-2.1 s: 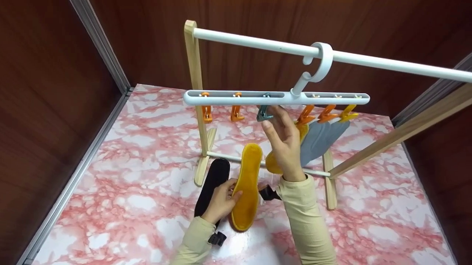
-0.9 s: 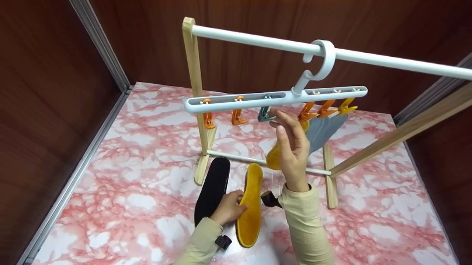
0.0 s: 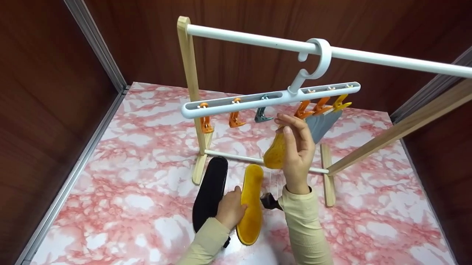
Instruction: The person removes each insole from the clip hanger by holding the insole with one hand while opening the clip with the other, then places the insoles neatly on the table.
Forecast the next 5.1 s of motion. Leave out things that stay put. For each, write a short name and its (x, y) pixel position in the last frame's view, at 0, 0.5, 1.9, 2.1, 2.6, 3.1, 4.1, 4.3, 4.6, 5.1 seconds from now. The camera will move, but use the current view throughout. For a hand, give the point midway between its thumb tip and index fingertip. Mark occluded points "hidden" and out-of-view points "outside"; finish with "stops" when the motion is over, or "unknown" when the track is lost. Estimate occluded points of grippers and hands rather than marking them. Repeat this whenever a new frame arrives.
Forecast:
yellow insole: (277, 149) (277, 149) (285, 145) (284, 147) (284, 147) (284, 152) (289, 157) (287, 160) (286, 165) (281, 169)
left hand: (247, 196) (247, 194) (278, 153) (281, 150) (282, 148) (280, 153) (290, 156) (291, 153) (290, 152) (285, 157)
right hand: (289, 121) (300, 121) (307, 124) (308, 125) (314, 124) (314, 115) (313, 113) stops

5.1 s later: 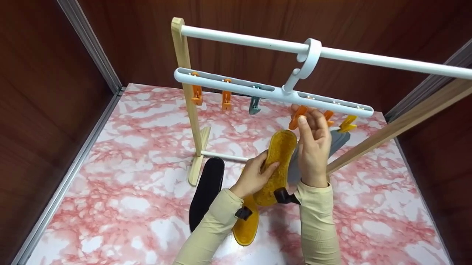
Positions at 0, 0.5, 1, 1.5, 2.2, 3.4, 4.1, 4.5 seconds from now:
yellow insole: (277, 166) (259, 181) (247, 189) (250, 202) (251, 204) (253, 206) (253, 208) (261, 220)
left hand: (282, 157) (269, 164) (259, 169) (259, 177) (258, 182) (250, 185) stops
right hand: (306, 110) (307, 113) (306, 118) (305, 123) (304, 126) (307, 130) (309, 130) (313, 130)

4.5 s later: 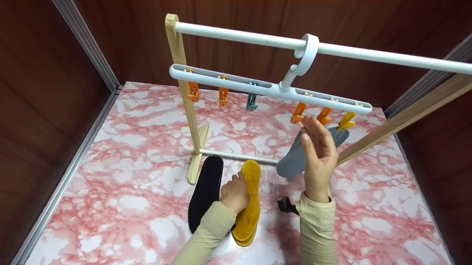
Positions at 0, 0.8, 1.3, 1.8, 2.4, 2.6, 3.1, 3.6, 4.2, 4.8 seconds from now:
gray insole: (294, 156) (294, 156) (308, 151) (310, 149) (309, 153) (309, 155) (308, 155) (308, 158) (301, 167) (302, 169)
left hand: (248, 182) (278, 167) (293, 160) (296, 158) (293, 162) (293, 162) (293, 165) (292, 167) (283, 172) (279, 178)
right hand: (311, 125) (335, 131) (338, 132) (337, 127) (336, 119) (339, 117) (335, 115) (333, 115) (335, 114) (334, 118)

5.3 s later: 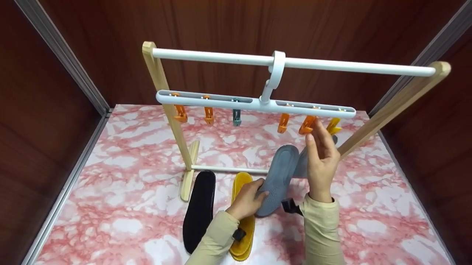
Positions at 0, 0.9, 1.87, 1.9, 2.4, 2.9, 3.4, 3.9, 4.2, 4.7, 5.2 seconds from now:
gray insole: (278, 180) (279, 182) (273, 194) (273, 194) (274, 205) (280, 214) (282, 218) (282, 218) (282, 218) (281, 218) (279, 223)
left hand: (271, 188) (273, 188) (271, 192) (271, 193) (274, 204) (279, 214) (281, 219) (278, 214) (277, 212) (275, 208) (280, 184)
right hand: (316, 127) (331, 135) (344, 127) (343, 126) (337, 124) (335, 122) stops

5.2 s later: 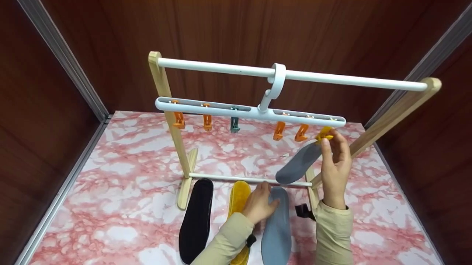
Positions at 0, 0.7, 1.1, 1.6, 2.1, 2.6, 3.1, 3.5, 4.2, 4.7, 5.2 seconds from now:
gray insole: (299, 163) (297, 167) (297, 169) (297, 173) (296, 177) (297, 182) (298, 187) (296, 189) (284, 210) (279, 223) (278, 227)
left hand: (278, 193) (285, 179) (290, 176) (291, 178) (292, 182) (293, 186) (293, 192) (292, 193) (284, 210) (281, 220) (278, 225)

